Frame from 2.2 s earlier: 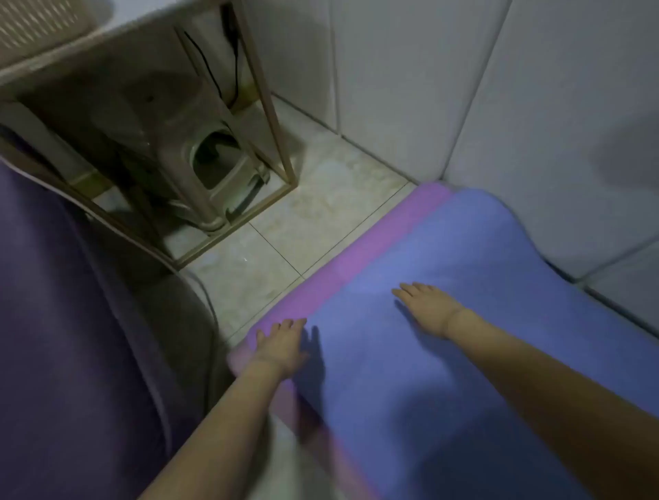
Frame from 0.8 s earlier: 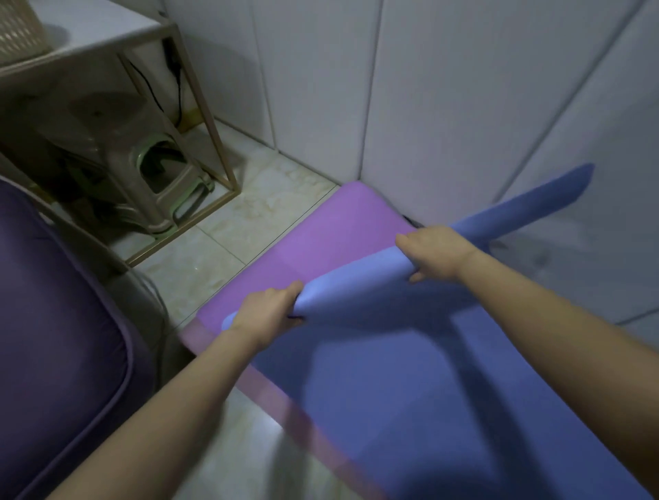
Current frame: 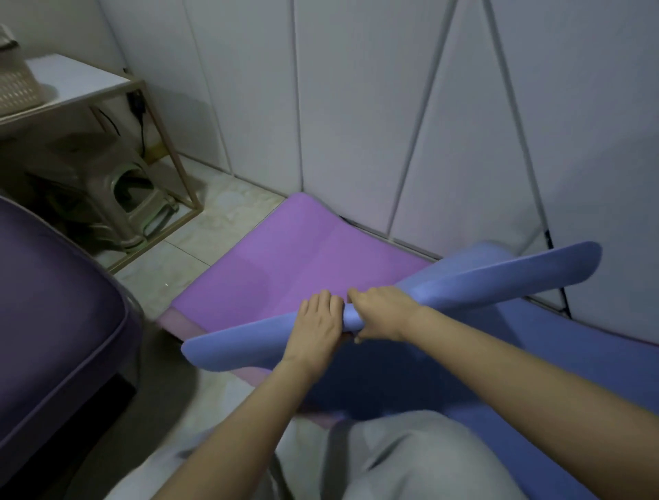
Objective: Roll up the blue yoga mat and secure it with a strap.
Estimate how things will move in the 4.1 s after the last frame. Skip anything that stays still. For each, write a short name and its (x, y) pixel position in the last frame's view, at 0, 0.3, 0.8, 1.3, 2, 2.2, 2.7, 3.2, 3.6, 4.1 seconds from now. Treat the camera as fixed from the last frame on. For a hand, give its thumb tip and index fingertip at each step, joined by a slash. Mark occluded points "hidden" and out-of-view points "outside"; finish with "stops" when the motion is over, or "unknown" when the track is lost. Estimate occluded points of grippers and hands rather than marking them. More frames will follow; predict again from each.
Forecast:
blue yoga mat: (432, 345) (454, 378) (481, 413) (518, 388) (552, 413) (555, 417) (561, 415) (533, 406) (546, 401) (565, 435)
left hand: (343, 355)/(336, 318) (358, 339)/(351, 328) (355, 411)/(376, 363) (401, 419)/(388, 396) (403, 452)/(426, 424) (407, 474)/(436, 453) outside/(429, 463) (399, 489)/(420, 455) (412, 461)/(403, 429) outside/(439, 471)
right hand: (354, 333)/(354, 301) (423, 322)/(407, 301) (434, 385)/(437, 369) (434, 433)/(426, 382) (463, 446)/(480, 416) (463, 460)/(472, 436) outside/(519, 483) (465, 494)/(479, 461) (480, 478)/(466, 424) (505, 476)/(484, 439)

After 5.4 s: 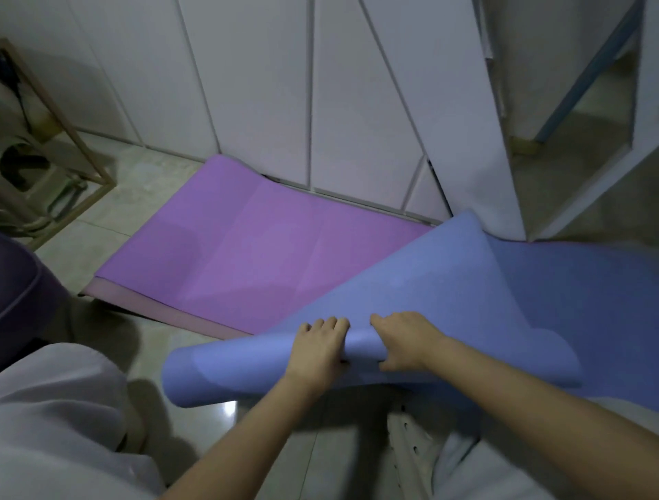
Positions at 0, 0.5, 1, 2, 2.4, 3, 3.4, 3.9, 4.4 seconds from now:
blue yoga mat: (438, 314) (446, 312) (461, 322) (469, 364) (457, 356) (478, 325) (454, 352) (468, 318) (457, 353)
left hand: (340, 360)/(341, 330) (359, 371)/(356, 340) (363, 395)/(369, 356) (380, 396)/(379, 354) (382, 389)/(373, 336) (372, 380)/(369, 338) (371, 400)/(365, 329) (374, 386)/(369, 346) (381, 381)/(370, 324)
right hand: (378, 354)/(375, 322) (388, 376)/(384, 350) (405, 383)/(394, 344) (423, 380)/(406, 335) (414, 383)/(398, 348) (410, 364)/(389, 313) (407, 358)/(390, 321) (412, 375)/(379, 319) (414, 365)/(389, 324)

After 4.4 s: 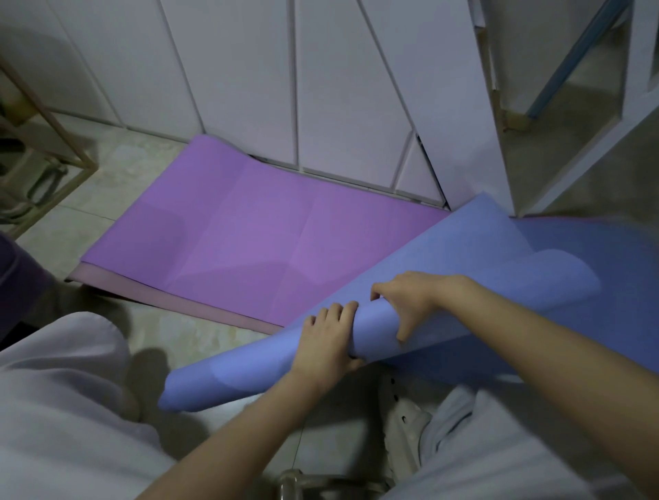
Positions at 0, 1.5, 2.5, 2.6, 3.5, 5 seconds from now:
blue yoga mat: (438, 325) (445, 328) (451, 326) (456, 326) (473, 280) (446, 255)
left hand: (364, 354)/(354, 299) (373, 379)/(366, 315) (400, 357)/(382, 304) (401, 351)/(382, 302) (367, 331)/(351, 307) (392, 272)/(350, 215)
right hand: (396, 337)/(372, 299) (410, 350)/(391, 309) (420, 340)/(394, 299) (416, 338)/(392, 296) (392, 242)/(408, 255) (361, 284)/(373, 254)

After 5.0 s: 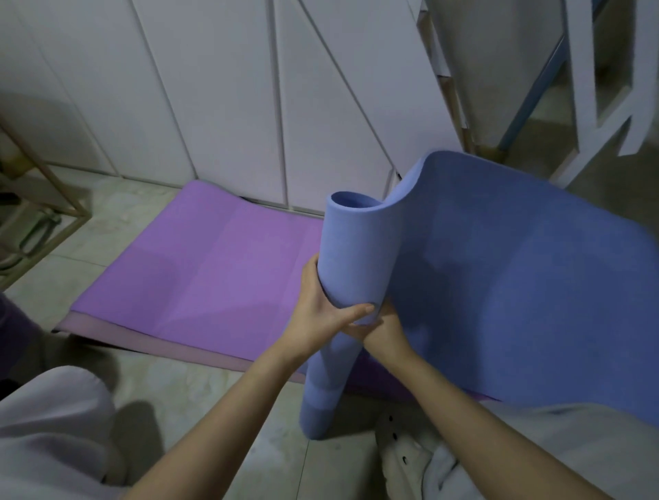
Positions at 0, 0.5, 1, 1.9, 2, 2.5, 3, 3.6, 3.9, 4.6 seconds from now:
blue yoga mat: (427, 289) (385, 291) (381, 323) (414, 340) (424, 335) (485, 294) (475, 288) (460, 345) (462, 334) (492, 337)
left hand: (376, 308)/(335, 255) (358, 312)/(327, 282) (372, 341)/(340, 287) (369, 356)/(349, 295) (372, 344)/(352, 298) (412, 350)/(393, 312) (374, 332)/(368, 309) (372, 360)/(373, 284) (365, 383)/(374, 307) (400, 364)/(412, 313)
right hand: (350, 321)/(360, 290) (405, 230)/(428, 186) (373, 244)/(344, 224) (341, 268)/(340, 241) (356, 266)/(355, 243) (394, 303)/(391, 300) (400, 325)/(386, 290) (412, 341)/(430, 309) (414, 341)/(429, 320) (432, 355)/(428, 312)

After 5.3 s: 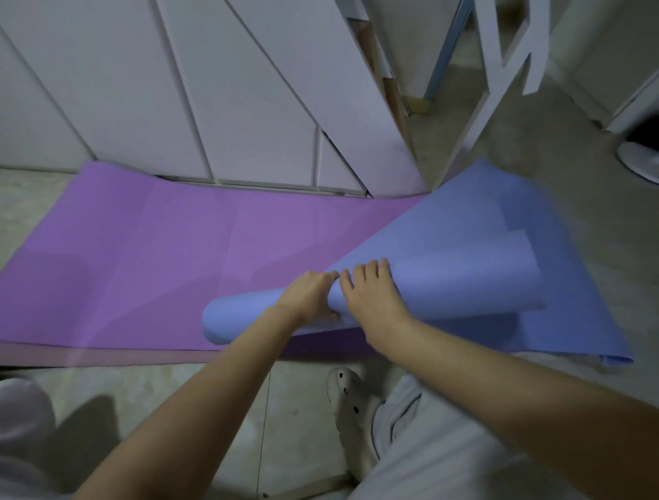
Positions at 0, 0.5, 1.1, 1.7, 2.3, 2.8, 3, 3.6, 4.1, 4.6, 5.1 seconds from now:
blue yoga mat: (422, 278) (420, 303) (450, 287) (440, 274) (408, 282) (312, 290) (302, 294) (299, 297) (310, 287) (301, 294) (304, 296)
left hand: (336, 310)/(336, 285) (350, 329)/(337, 261) (353, 331)/(352, 296) (327, 374)/(320, 292) (294, 315)/(304, 287) (240, 341)/(268, 281) (233, 340)/(261, 286) (265, 327)/(268, 296) (274, 343)/(269, 308) (250, 317)/(248, 304) (254, 306)/(233, 286)
right hand: (364, 301)/(349, 262) (384, 302)/(377, 258) (397, 316)/(382, 273) (381, 310)/(379, 278) (370, 330)/(353, 263) (327, 316)/(325, 284) (319, 322)/(318, 296) (316, 333)/(299, 277) (331, 318)/(313, 294) (324, 309)/(308, 290) (330, 308)/(314, 298)

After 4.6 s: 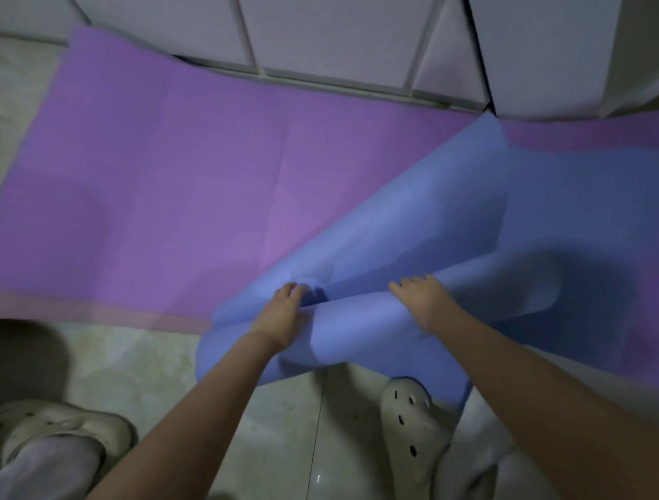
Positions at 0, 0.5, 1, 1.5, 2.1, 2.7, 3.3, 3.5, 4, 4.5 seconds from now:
blue yoga mat: (381, 283) (382, 280) (373, 273) (281, 219) (44, 192) (306, 304) (310, 320) (302, 336) (336, 358) (349, 353)
left hand: (307, 311)/(305, 286) (311, 285)/(283, 248) (297, 296)/(282, 277) (151, 244)/(137, 233) outside (199, 355)/(181, 303) (276, 434)/(247, 366) (259, 431)/(240, 375) (299, 453)/(295, 371) (329, 443)/(328, 347)
right hand: (414, 312)/(391, 275) (418, 303)/(394, 281) (407, 298)/(396, 294) (352, 269)/(310, 237) (150, 202)/(133, 186) (430, 398)/(385, 337) (359, 363)/(327, 312) (353, 410)/(323, 339) outside/(351, 408) (374, 443)/(360, 358)

